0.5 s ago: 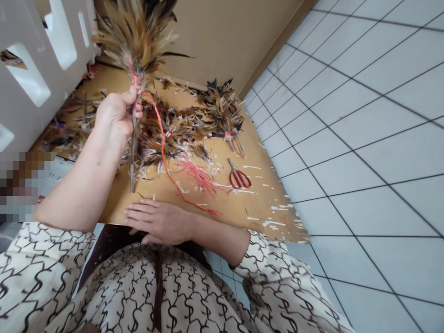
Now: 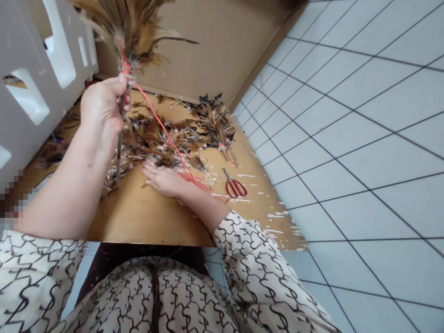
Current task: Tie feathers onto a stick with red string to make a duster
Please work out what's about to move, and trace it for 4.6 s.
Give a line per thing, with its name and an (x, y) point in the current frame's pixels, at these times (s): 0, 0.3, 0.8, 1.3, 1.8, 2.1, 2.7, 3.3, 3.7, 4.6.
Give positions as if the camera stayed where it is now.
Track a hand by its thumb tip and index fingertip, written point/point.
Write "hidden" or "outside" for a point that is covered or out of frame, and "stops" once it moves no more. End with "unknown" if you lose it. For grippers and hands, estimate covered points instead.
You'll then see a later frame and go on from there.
feather duster on a stick: (126, 32) (141, 64) (148, 86) (156, 85) (175, 88) (187, 85) (208, 84) (208, 77) (191, 93) (207, 123)
red binding string: (165, 132) (164, 142) (166, 169) (168, 168) (174, 174) (169, 171) (174, 179) (172, 165) (174, 168) (185, 176)
brown feather tuft: hidden hidden hidden (186, 143) (194, 100) (188, 102) hidden hidden hidden hidden
left hand: (125, 77)/(129, 79) (140, 107)/(141, 105) (148, 127)/(148, 123) (156, 122)/(155, 120) (171, 122)/(168, 121) (177, 124)/(177, 121) (193, 125)/(191, 121) (181, 120)/(183, 119) (165, 123)/(171, 124) (177, 146)/(182, 143)
right hand: (143, 186)/(136, 174) (167, 190)/(154, 190) (164, 141)/(169, 147) (180, 139)/(180, 143) (184, 117)/(183, 127) (174, 121)/(178, 133) (187, 117)/(191, 134) (181, 122)/(186, 123) (167, 134)/(163, 140) (181, 130)/(181, 137)

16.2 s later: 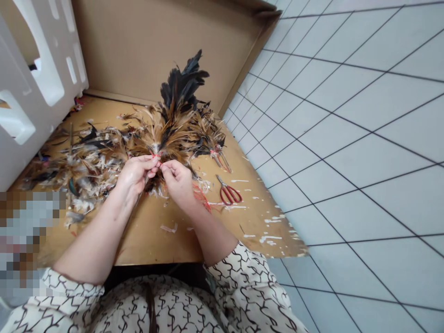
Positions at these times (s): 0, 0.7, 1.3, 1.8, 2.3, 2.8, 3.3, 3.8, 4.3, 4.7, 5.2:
feather duster on a stick: (165, 131) (161, 129) (150, 125) (150, 125) (149, 126) (148, 124) (149, 123) (157, 127) (165, 130) (168, 132) (157, 125)
red binding string: (159, 164) (155, 164) (162, 175) (160, 174) (160, 174) (160, 173) (161, 174) (162, 174) (166, 176) (161, 179) (150, 160)
brown feather tuft: hidden hidden hidden hidden (186, 144) (187, 155) (177, 162) (171, 145) (171, 147) (170, 148) hidden
left hand: (162, 160)/(158, 160) (157, 159)/(152, 156) (147, 156)/(145, 153) (146, 155)/(145, 154) (145, 155)/(144, 152) (144, 155)/(143, 151) (145, 155)/(144, 153) (150, 156)/(152, 156) (158, 159)/(158, 158) (160, 161)/(158, 160) (154, 154)/(149, 155)
right hand: (161, 166)/(159, 170) (156, 166)/(152, 170) (191, 151)/(188, 153) (181, 159)/(177, 151) (191, 143)/(189, 144) (188, 154)/(185, 152) (177, 169)/(174, 170) (168, 150)/(169, 149) (161, 154)/(163, 154) (159, 157)/(163, 157) (146, 165)/(149, 168)

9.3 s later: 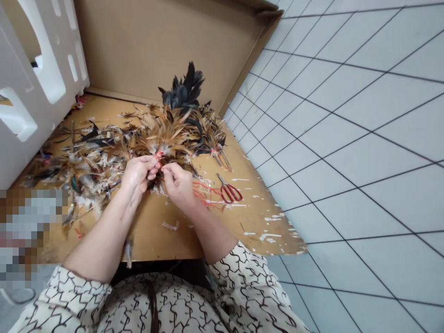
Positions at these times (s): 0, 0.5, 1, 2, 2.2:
feather duster on a stick: (166, 134) (168, 133) (154, 128) stops
red binding string: (160, 164) (160, 164) (166, 174) stops
left hand: (160, 163)/(158, 162) (160, 159)/(156, 161) (148, 156)/(148, 156) stops
right hand: (164, 169)/(158, 173) (163, 168)/(158, 172) (185, 182)/(183, 184) (192, 153)/(194, 155) (194, 151)/(196, 156)

